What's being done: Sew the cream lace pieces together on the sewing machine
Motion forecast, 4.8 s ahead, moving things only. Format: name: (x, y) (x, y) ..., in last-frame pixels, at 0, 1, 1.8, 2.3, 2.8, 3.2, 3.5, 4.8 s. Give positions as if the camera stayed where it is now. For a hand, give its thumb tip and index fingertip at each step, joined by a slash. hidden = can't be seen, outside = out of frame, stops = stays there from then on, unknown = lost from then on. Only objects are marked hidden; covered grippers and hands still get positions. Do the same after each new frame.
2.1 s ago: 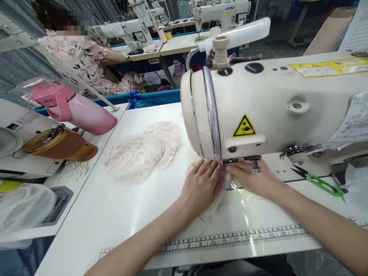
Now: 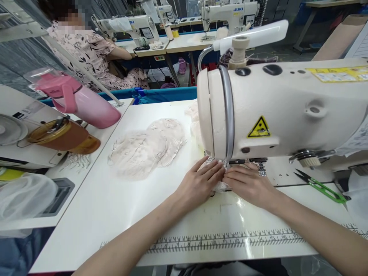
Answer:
cream lace piece: (215, 170) (217, 167) (212, 165) (211, 161) (210, 160) (211, 160) (212, 160) (208, 163)
left hand: (213, 182)/(226, 171) (223, 181)/(228, 168) (211, 177)/(222, 169) (215, 182)/(220, 167) (218, 180)/(220, 164) (220, 180)/(222, 165) (220, 179)/(223, 165) (217, 182)/(217, 184)
right hand: (233, 178)/(224, 182) (235, 176)/(232, 174) (230, 177)/(222, 180) (230, 178)/(224, 179) (231, 176)/(226, 175) (235, 172)/(229, 169) (236, 173)/(227, 167) (226, 187)/(223, 181)

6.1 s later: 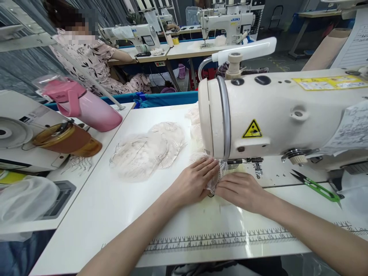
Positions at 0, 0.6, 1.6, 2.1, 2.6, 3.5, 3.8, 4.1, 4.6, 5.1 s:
cream lace piece: (206, 164) (205, 163) (205, 160) (205, 159) (202, 158) (202, 157) (203, 158) (202, 155) (201, 154) (201, 158)
cream lace piece: (137, 157) (137, 157) (137, 157) (137, 157) (137, 157) (137, 157) (137, 157) (137, 157) (137, 157) (130, 160)
left hand: (208, 184)/(220, 168) (219, 186)/(221, 167) (220, 184)/(225, 178) (214, 178)/(219, 172) (217, 182)/(224, 169) (219, 181)/(224, 167) (219, 182)/(224, 169) (218, 178)/(221, 165) (217, 178)/(220, 163) (170, 161)/(171, 158)
right hand: (222, 186)/(218, 192) (232, 183)/(226, 187) (230, 179)/(227, 180) (229, 177)/(222, 179) unknown

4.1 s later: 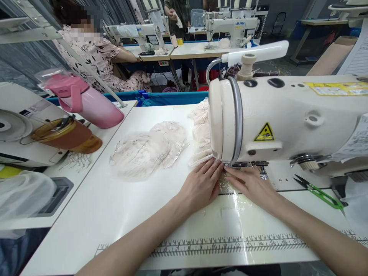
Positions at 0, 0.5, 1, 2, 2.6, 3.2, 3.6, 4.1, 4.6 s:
cream lace piece: (137, 156) (137, 156) (130, 159) (127, 161) (161, 240) (214, 227) (212, 219) (222, 216) (219, 220)
left hand: (220, 181)/(224, 167) (219, 180)/(223, 164) (172, 161)/(173, 158) (92, 153)/(96, 152) (169, 182)/(173, 183) (226, 212)/(231, 199) (213, 189)/(216, 190) (222, 194)/(226, 177) (220, 184)/(223, 184)

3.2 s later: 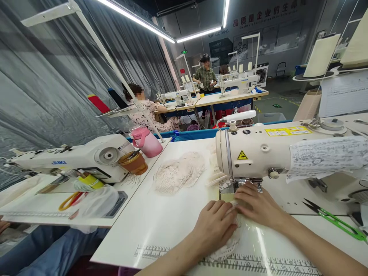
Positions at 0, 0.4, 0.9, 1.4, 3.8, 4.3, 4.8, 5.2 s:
cream lace piece: (224, 234) (223, 228) (231, 226) (229, 228) (231, 212) (229, 208) (230, 210) (231, 214)
left hand: (235, 224)/(238, 213) (224, 202)/(227, 205) (232, 209)/(235, 194) (230, 199)/(232, 199) (238, 208)/(239, 191) (237, 204)/(237, 189) stops
right hand: (240, 203)/(235, 199) (239, 204)/(235, 198) (241, 197)/(237, 197) (239, 199)/(238, 201) (251, 196)/(240, 188) unknown

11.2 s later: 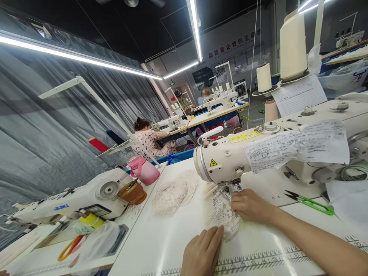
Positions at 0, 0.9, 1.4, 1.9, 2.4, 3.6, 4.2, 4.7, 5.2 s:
cream lace piece: (224, 215) (223, 210) (222, 207) (222, 207) (222, 207) (220, 204) (222, 204) (219, 200) (219, 201)
left hand: (217, 241)/(223, 228) (216, 236)/(221, 228) (219, 228)/(220, 220) (212, 225)/(221, 215) (214, 213)/(219, 221) (219, 215)/(223, 216) (221, 214)/(229, 213) (222, 210)/(225, 215) (222, 210)/(224, 214)
right hand: (238, 205)/(237, 213) (238, 208)/(237, 215) (234, 212)/(235, 215) (228, 219)/(236, 217) (228, 220)/(237, 219) (230, 218)/(235, 220) (234, 213)/(229, 205) (235, 210)/(231, 212) (234, 212)/(229, 212)

